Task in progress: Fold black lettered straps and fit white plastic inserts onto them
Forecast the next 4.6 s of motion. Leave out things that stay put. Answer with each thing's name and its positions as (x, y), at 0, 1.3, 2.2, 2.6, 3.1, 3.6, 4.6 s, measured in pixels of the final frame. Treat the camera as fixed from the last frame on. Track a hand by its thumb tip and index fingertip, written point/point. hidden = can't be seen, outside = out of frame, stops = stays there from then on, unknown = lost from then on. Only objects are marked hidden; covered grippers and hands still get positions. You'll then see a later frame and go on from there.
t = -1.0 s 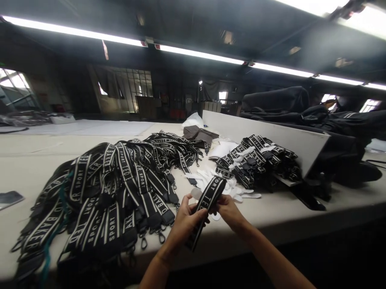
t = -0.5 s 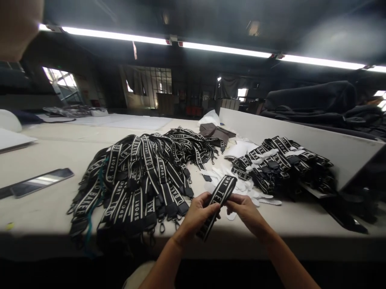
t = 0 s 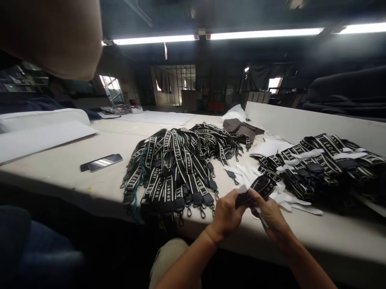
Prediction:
black lettered strap: (253, 193) (251, 204) (241, 200) (249, 209) (247, 210) (245, 205) (240, 215)
left hand: (248, 204)/(246, 195) (253, 201)/(249, 195) (245, 194)/(242, 196) (252, 205)/(252, 199) (250, 207)/(246, 202) (246, 202)/(245, 202) (236, 199)/(241, 199)
right hand: (249, 190)/(253, 199) (257, 206)/(252, 203) (260, 208)/(252, 201) (251, 202)/(244, 200) (249, 197)/(244, 198) (246, 195)/(246, 201) (240, 195)/(244, 198)

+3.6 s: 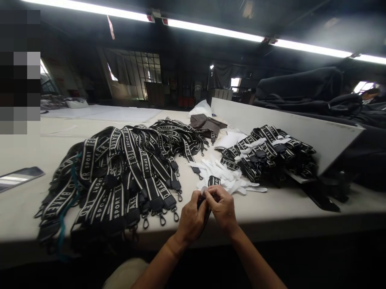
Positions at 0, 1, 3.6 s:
black lettered strap: (206, 201) (201, 211) (288, 136)
white plastic insert: (204, 191) (201, 194) (284, 129)
left hand: (206, 197)/(206, 197) (198, 196)/(202, 194) unknown
right hand: (206, 190)/(206, 195) (201, 191)/(206, 193) (283, 125)/(283, 125)

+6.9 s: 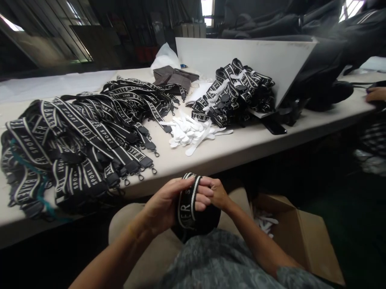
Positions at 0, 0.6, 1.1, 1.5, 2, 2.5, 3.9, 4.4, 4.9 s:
black lettered strap: (188, 201) (176, 177) (173, 172) (194, 180) (196, 170) (181, 166) (186, 178) (188, 177) (186, 173)
left hand: (197, 181)/(206, 184) (166, 133)/(182, 132) (156, 135)/(169, 137) (167, 156)/(164, 166) (195, 165)/(197, 165) (175, 160)/(176, 156) (172, 169)/(180, 163) (165, 169)/(173, 160) (169, 164)/(173, 154)
right hand: (197, 187)/(194, 186) (189, 199)/(184, 197) (189, 202)/(182, 200) (221, 197)/(203, 203) (205, 168)/(199, 167) (196, 180)/(199, 174) (204, 192)/(197, 192) (218, 196)/(210, 197) (206, 196)/(200, 184)

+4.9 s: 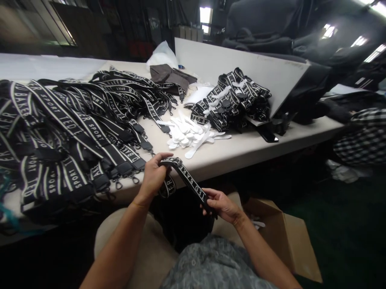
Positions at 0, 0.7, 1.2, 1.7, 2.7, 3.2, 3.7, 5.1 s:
black lettered strap: (186, 177) (185, 163) (205, 147) (204, 144) hidden hidden (220, 134) (196, 154)
left hand: (169, 166)/(173, 156) (162, 146)/(168, 137) (175, 107)/(187, 109) (183, 84)/(194, 90) unknown
right hand: (207, 200)/(199, 188) (205, 185)/(207, 177) (215, 174)/(214, 159) (217, 165)/(211, 164) unknown

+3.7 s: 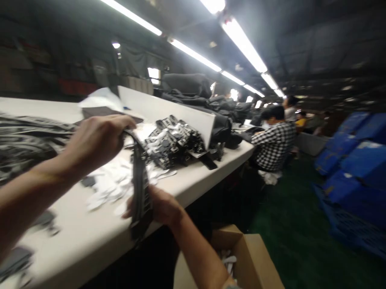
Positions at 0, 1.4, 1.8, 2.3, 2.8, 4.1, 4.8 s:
black lettered strap: (140, 185) (119, 213) (97, 224) (104, 217) (50, 222) (88, 228) (68, 219)
white plastic insert: hidden hidden hidden hidden (122, 205) (103, 213) (91, 211)
left hand: (121, 132)/(136, 126) (105, 196)/(132, 194) (80, 213)/(109, 207) (95, 217)/(110, 207) (49, 211)/(66, 208) (89, 211)/(99, 214) (62, 207)/(47, 202)
right hand: (151, 188)/(127, 198) (117, 208)/(128, 208) (92, 225)/(103, 222) (97, 216)/(109, 210) (130, 193)/(126, 193) (106, 209)/(95, 213) (145, 165)/(144, 167)

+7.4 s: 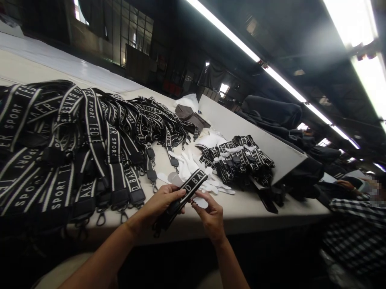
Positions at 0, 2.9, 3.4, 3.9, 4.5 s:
black lettered strap: (180, 201) hidden hidden (179, 210) (193, 204)
white plastic insert: (192, 197) hidden hidden (181, 196) (193, 195)

